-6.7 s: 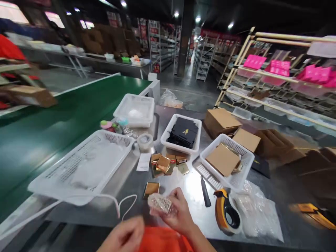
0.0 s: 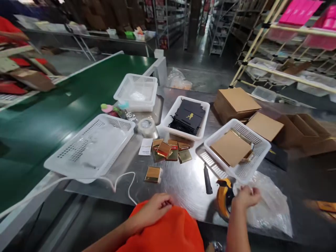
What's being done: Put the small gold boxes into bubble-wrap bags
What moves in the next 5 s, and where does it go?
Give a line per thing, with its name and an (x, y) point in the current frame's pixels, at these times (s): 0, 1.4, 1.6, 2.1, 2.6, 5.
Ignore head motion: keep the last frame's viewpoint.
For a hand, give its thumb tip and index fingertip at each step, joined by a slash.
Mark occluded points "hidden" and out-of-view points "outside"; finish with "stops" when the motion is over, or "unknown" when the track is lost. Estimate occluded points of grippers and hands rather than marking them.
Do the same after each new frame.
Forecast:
small gold box: (153, 174) hidden (160, 174) (167, 181) (166, 181) hidden
left hand: (169, 206)/(172, 209) (165, 167)/(160, 157) (162, 178)/(157, 168) (166, 181)/(164, 170) (164, 185)/(164, 174) (162, 144)/(163, 145)
right hand: (241, 179)/(241, 175) (175, 173)/(181, 158) (175, 176)/(184, 161) (181, 175)/(189, 160) (275, 148)/(312, 153) unknown

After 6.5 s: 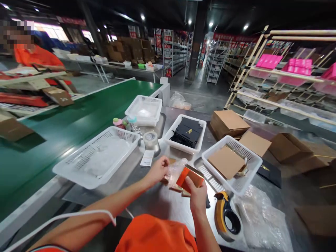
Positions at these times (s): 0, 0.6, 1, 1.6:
small gold box: (190, 180) (189, 187) (185, 187) (194, 184)
left hand: (168, 170)/(169, 166) (173, 175)/(172, 174) unknown
right hand: (187, 176)/(190, 173) (186, 190)/(188, 182) (184, 189)/(186, 180) (195, 185)/(200, 178)

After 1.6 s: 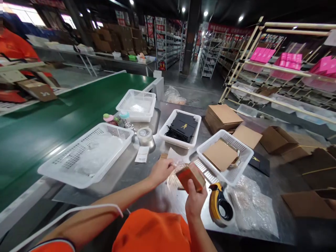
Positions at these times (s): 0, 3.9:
small gold box: (190, 178) (170, 172)
left hand: (173, 166)/(171, 171) (167, 162)/(167, 162)
right hand: (190, 178)/(195, 171) (172, 165)/(170, 163)

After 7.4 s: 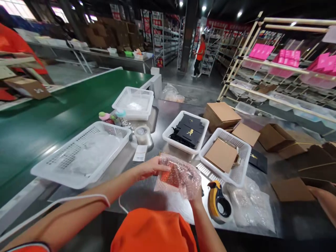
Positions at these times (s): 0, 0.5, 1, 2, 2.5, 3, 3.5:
small gold box: (171, 175) (161, 165) (156, 170) (166, 168) (169, 168) (171, 171) (166, 178)
bubble-wrap bag: (177, 176) (171, 169) (168, 172) (169, 170) (170, 169) (170, 174) (164, 181)
bubble-wrap bag: hidden hidden hidden (91, 143) (81, 140) (133, 140) (158, 156)
left hand: (173, 171)/(176, 166) (163, 158)/(165, 159) (153, 165)/(160, 159) (89, 144)/(90, 138) (74, 127)/(65, 130) (124, 131)/(126, 136) (146, 149)/(140, 143)
right hand: (182, 169)/(181, 164) (196, 171)/(189, 166) (183, 167)/(188, 165) unknown

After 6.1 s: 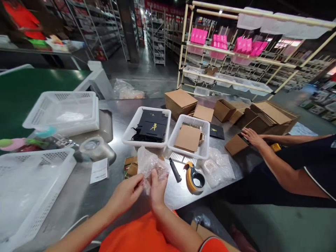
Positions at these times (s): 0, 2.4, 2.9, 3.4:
small gold box: hidden hidden (139, 177) (150, 181)
bubble-wrap bag: hidden hidden (140, 177) (150, 181)
bubble-wrap bag: (151, 167) (124, 177) (141, 176) (150, 181)
left hand: (141, 182)/(138, 188) (153, 183)/(158, 180) (135, 170)/(137, 167) (150, 173)/(152, 170)

